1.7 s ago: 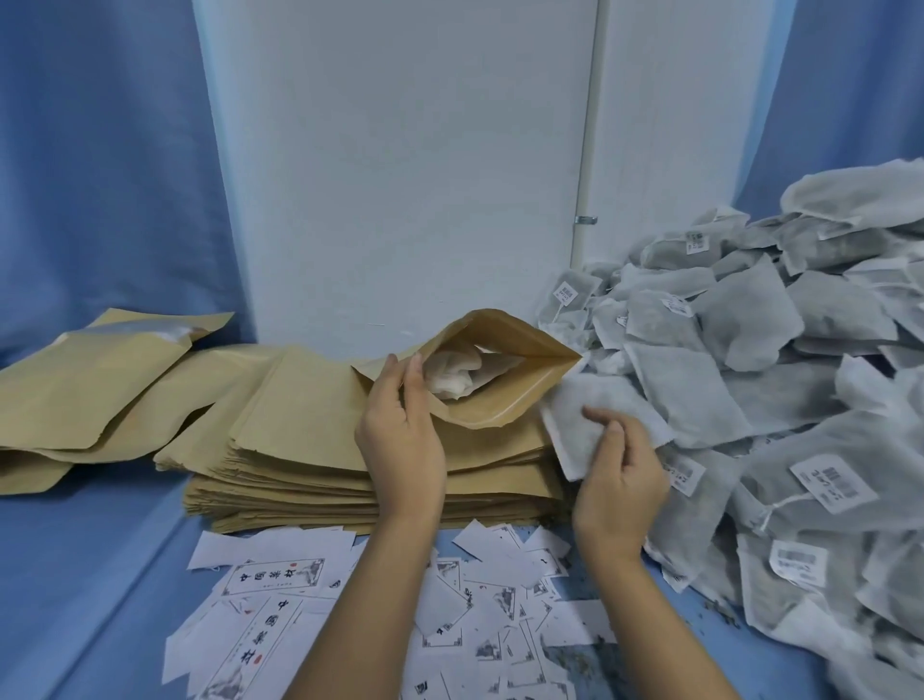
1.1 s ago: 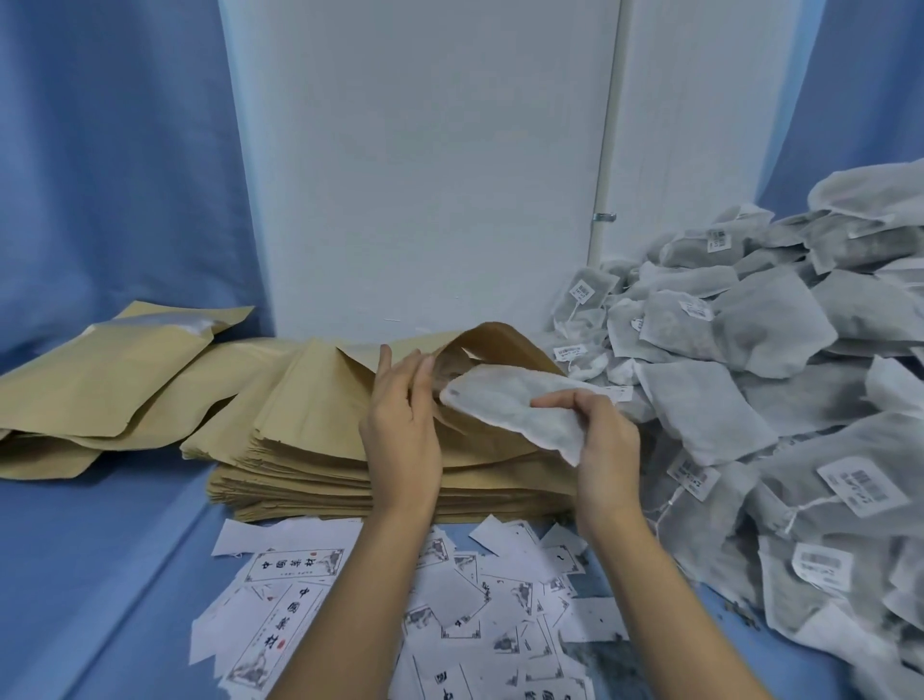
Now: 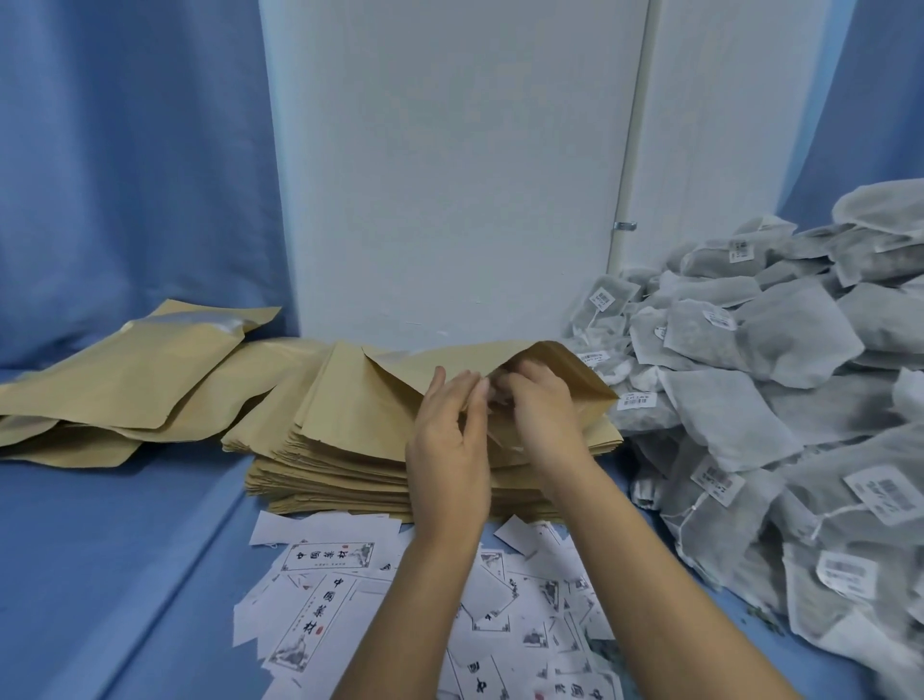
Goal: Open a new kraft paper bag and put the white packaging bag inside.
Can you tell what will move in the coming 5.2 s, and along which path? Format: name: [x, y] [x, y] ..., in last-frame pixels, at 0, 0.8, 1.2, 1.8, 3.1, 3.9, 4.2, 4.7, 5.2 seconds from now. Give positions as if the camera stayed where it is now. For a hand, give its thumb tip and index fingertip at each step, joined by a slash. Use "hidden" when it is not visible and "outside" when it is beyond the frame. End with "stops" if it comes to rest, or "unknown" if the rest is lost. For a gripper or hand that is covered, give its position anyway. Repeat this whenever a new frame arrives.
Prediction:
kraft paper bag: [484, 378] [476, 386] [466, 397] [471, 408] [451, 395] [460, 404] [460, 405] [459, 409] [456, 411]
left hand: [476, 386]/[482, 371] [472, 399]/[476, 379] [422, 408]/[425, 393] [422, 409]/[431, 395] [392, 398]/[404, 390] [431, 453]/[427, 456] [423, 447]/[420, 461] [441, 450]/[436, 463] [432, 448]/[415, 458]
right hand: [501, 383]/[488, 389] [486, 391]/[478, 412] [469, 482]/[450, 502] [471, 590]/[454, 570] [487, 425]/[473, 427] [433, 447]/[434, 470] [442, 439]/[447, 471] [464, 446]/[472, 473] [487, 444]/[492, 470]

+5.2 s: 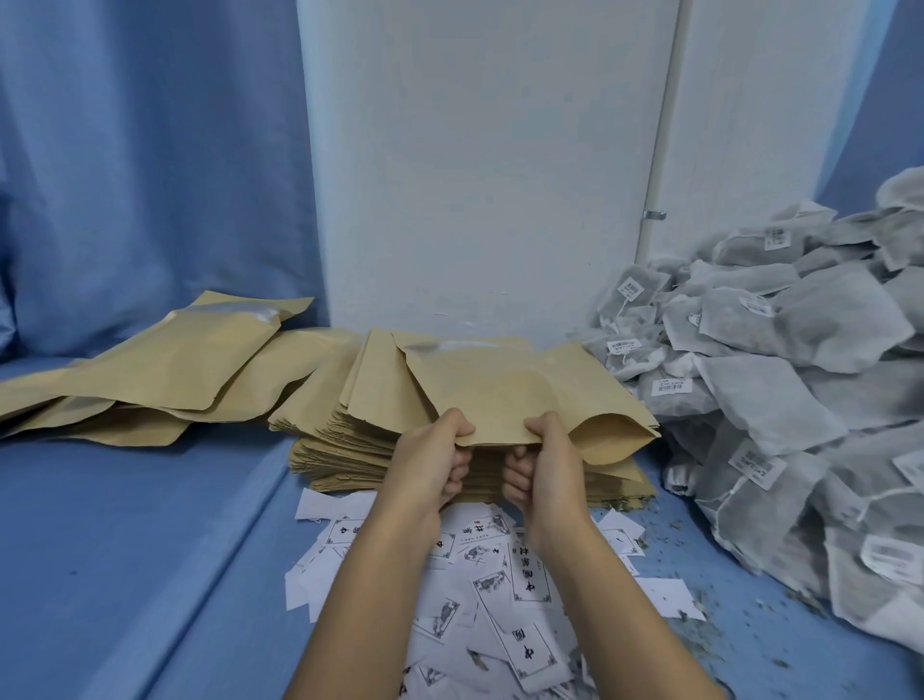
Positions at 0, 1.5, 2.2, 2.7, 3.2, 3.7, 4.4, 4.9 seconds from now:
kraft paper bag: [494, 393] [454, 390] [429, 383] [421, 380] [423, 379] [462, 390] [466, 391] [385, 370]
left hand: [470, 428]/[456, 437] [474, 429]/[472, 453] [480, 434]/[478, 455] [476, 433]/[469, 454] [471, 422]/[471, 448] [458, 418]/[466, 441] [405, 391]/[428, 405] [371, 406]/[358, 380]
right hand: [523, 426]/[530, 450] [496, 440]/[503, 458] [500, 443]/[511, 460] [495, 446]/[513, 463] [495, 437]/[514, 454] [521, 425]/[535, 451] [516, 425]/[525, 431] [473, 422]/[466, 408]

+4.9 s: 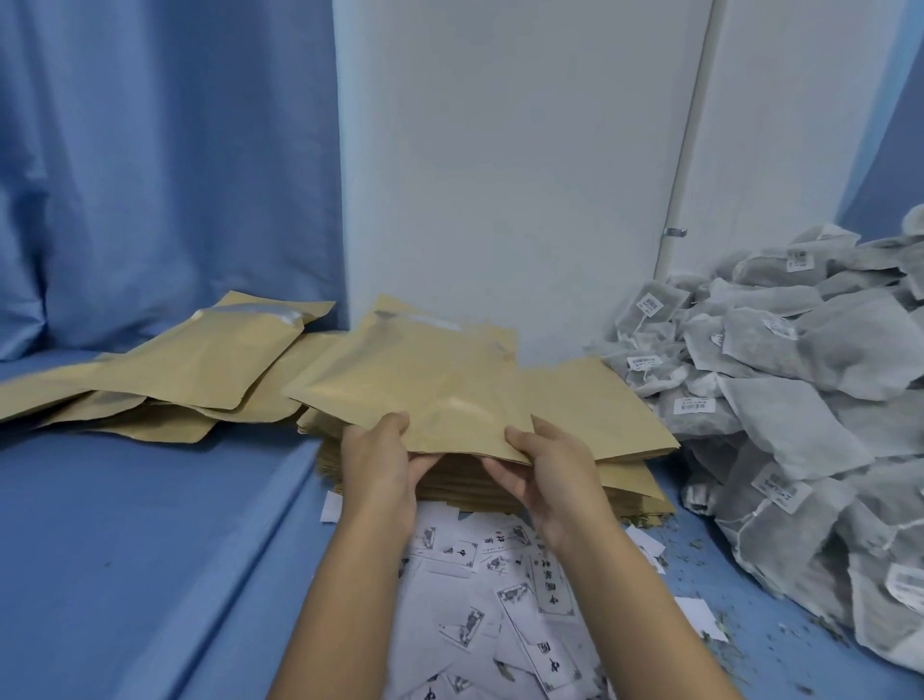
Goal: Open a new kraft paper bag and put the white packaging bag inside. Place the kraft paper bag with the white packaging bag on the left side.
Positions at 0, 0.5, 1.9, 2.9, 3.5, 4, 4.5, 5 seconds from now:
kraft paper bag: [422, 381] [253, 310] [264, 341] stops
kraft paper bag: [563, 411] [563, 411] [491, 400] [506, 397] [505, 395] [507, 401] [470, 346] [477, 395]
left hand: [403, 414]/[391, 388] [254, 316]/[294, 328] [392, 405]/[421, 385] [503, 441]/[520, 408] [507, 434]/[529, 423] [435, 440]/[455, 387] [457, 430]/[479, 407] [440, 427]/[440, 413]
right hand: [502, 435]/[495, 420] [335, 296]/[333, 331] [515, 472]/[474, 436] [520, 450]/[530, 453] [517, 461]/[537, 464] [593, 447]/[586, 434] [538, 472]/[484, 396] [569, 439]/[567, 381]

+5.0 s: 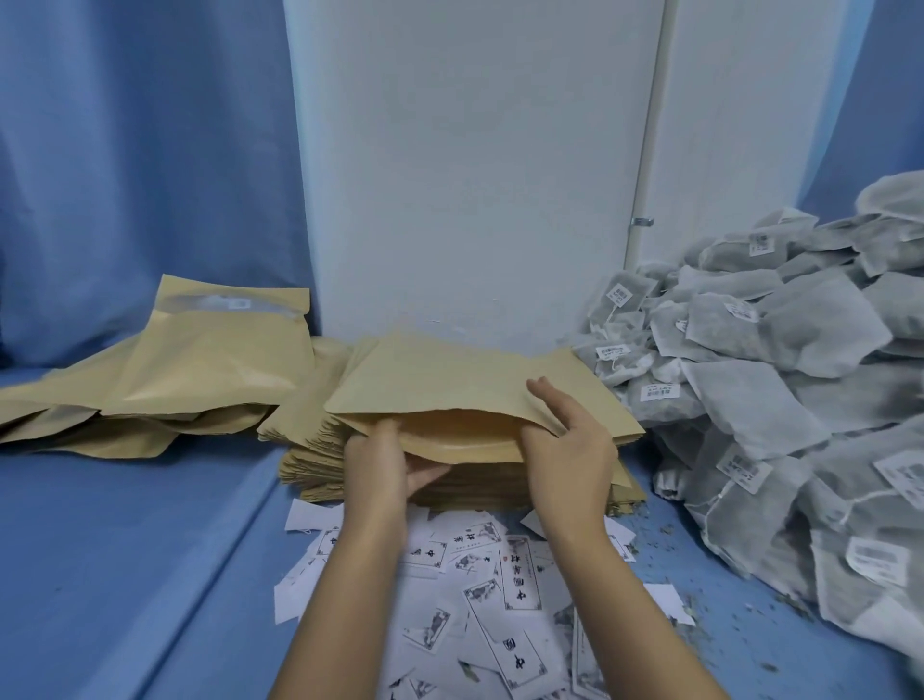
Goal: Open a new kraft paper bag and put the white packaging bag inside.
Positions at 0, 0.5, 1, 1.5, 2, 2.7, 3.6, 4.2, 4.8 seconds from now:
kraft paper bag: [450, 393] [477, 400] [497, 409] [522, 398] [528, 394] [529, 381] [495, 346] [483, 375] [489, 387]
pair of white sachets: hidden hidden [667, 399] [667, 399] [660, 402] [670, 367] [575, 436] [569, 422] [498, 408]
left hand: [401, 426]/[402, 412] [465, 401]/[452, 362] [459, 392]/[465, 364] [457, 371]/[464, 354] [453, 371]/[454, 353] [450, 364]/[438, 351] [405, 340]/[409, 338] [441, 372]/[449, 347] [464, 383]/[474, 366]
right hand: [531, 431]/[526, 372] [523, 398]/[540, 370] [618, 385]/[598, 361] [648, 405]/[650, 380] [651, 409]/[642, 398] [682, 391]/[681, 362] [584, 376]/[592, 385] [570, 388]/[539, 380] [517, 386]/[510, 420]

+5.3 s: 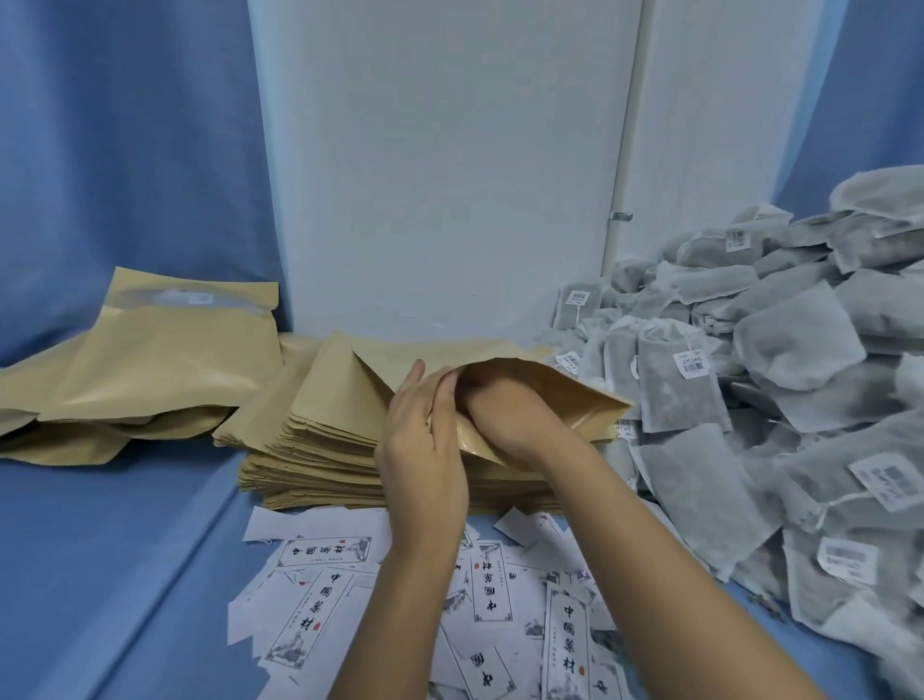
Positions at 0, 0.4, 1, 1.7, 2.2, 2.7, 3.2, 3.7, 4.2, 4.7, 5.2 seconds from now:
kraft paper bag: [476, 387] [484, 366] [511, 347] [511, 346] [508, 336] [496, 321] [469, 363] [489, 374] [497, 377] [499, 366] [498, 368]
pair of white sachets: [676, 378] [676, 378] [670, 354] [622, 363] [618, 368] [564, 401] [547, 379] hidden hidden hidden hidden
white sachet: hidden hidden hidden hidden hidden [622, 361] [622, 361] [622, 361] [622, 361] [615, 374] [607, 383]
left hand: [447, 380]/[461, 358] [427, 345]/[441, 331] [421, 336]/[423, 325] [419, 334]/[432, 321] [415, 325]/[430, 317] [409, 308]/[414, 294] [435, 350]/[436, 336] [487, 385]/[498, 370] [486, 380]/[506, 363] [435, 336]/[424, 328] [423, 335]/[424, 331]
right hand: [462, 386]/[454, 408] [606, 379]/[587, 374] [637, 400]/[650, 350] [608, 373]/[674, 377] [613, 366]/[665, 353] [561, 398]/[551, 350] [567, 374]/[536, 369] [490, 385]/[481, 386] [488, 386]/[477, 410] [631, 380]/[629, 369] [616, 385]/[615, 374]

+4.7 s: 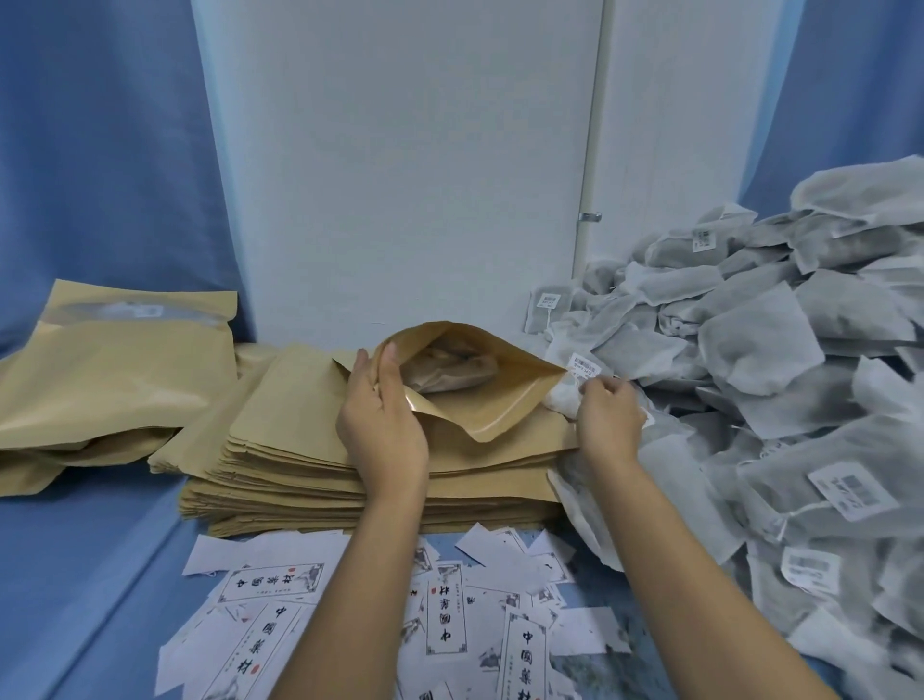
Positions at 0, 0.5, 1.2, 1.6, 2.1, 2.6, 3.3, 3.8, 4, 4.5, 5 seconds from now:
kraft paper bag: [455, 378] [454, 379] [453, 371] [447, 384] [425, 390] [425, 391] [431, 416] [429, 414] [427, 414] [417, 410] [410, 407]
white sachet: [577, 381] [570, 391] [516, 412] [459, 384] hidden hidden hidden hidden hidden hidden hidden
printed paper label: [445, 609] [445, 609] [445, 609] [445, 609] [445, 609] [445, 609] [445, 609] [443, 559] [442, 539] [434, 442] hidden
left hand: [383, 348]/[376, 339] [370, 349]/[375, 343] [391, 350]/[391, 343] [422, 377]/[438, 364] [396, 383]/[422, 370] [400, 390]/[402, 375] [372, 418]/[373, 410] [370, 414]/[371, 412] [365, 413]/[368, 413] [362, 414]/[364, 415] [370, 416]/[375, 418]
right hand: [595, 386]/[594, 374] [581, 392]/[580, 380] [559, 384]/[529, 409] [480, 377]/[454, 375] [447, 390]/[422, 398] [451, 388]/[432, 397] [435, 662]/[425, 562] [439, 577]/[431, 553] [465, 511]/[477, 526] [446, 446]/[434, 440] [444, 426]/[423, 432]

